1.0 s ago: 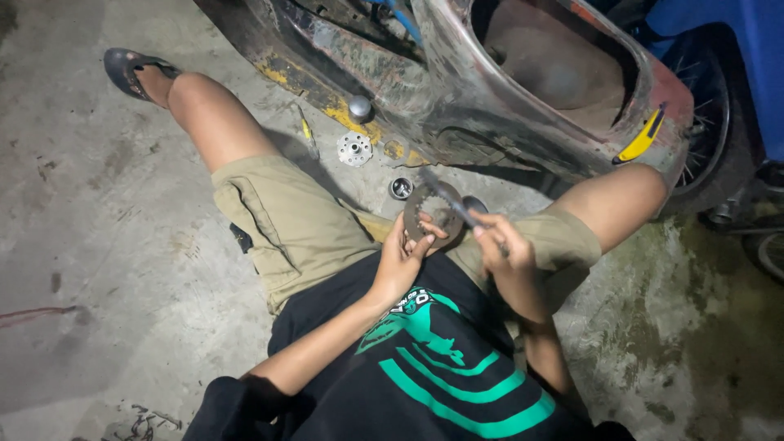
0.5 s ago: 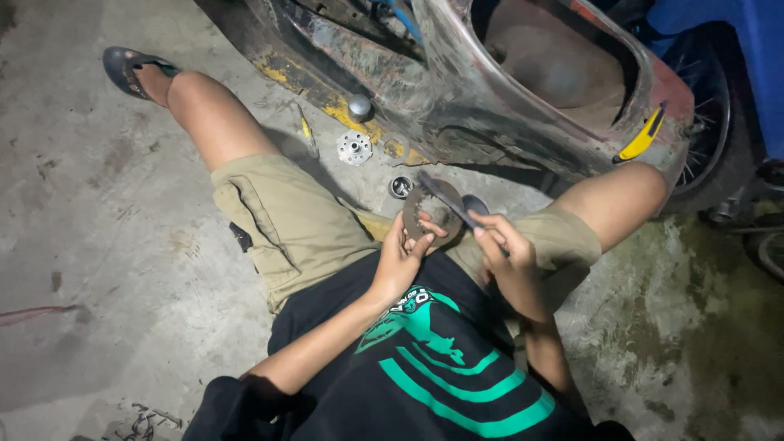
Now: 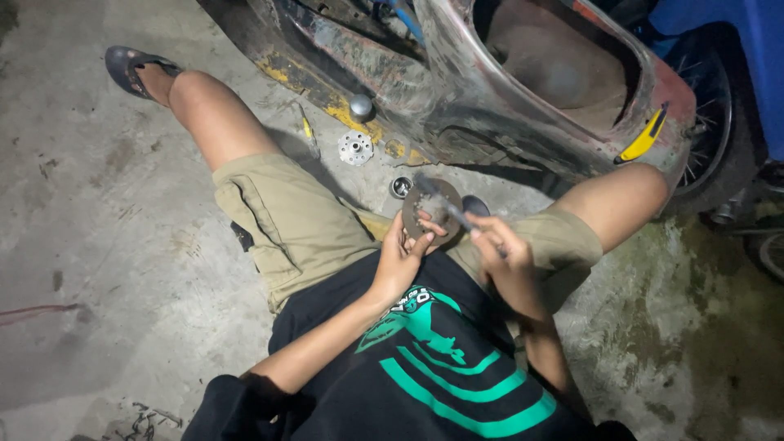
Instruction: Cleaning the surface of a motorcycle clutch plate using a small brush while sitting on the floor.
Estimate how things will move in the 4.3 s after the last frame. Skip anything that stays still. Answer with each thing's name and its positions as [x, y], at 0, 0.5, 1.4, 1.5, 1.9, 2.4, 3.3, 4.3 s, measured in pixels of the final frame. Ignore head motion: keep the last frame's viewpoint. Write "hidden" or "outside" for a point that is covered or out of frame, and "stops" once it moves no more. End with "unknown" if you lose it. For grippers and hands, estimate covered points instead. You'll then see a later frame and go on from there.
small dark brush: [453, 211] [459, 206] [437, 226] [463, 205] [441, 228] [436, 227] [470, 206] [462, 208]

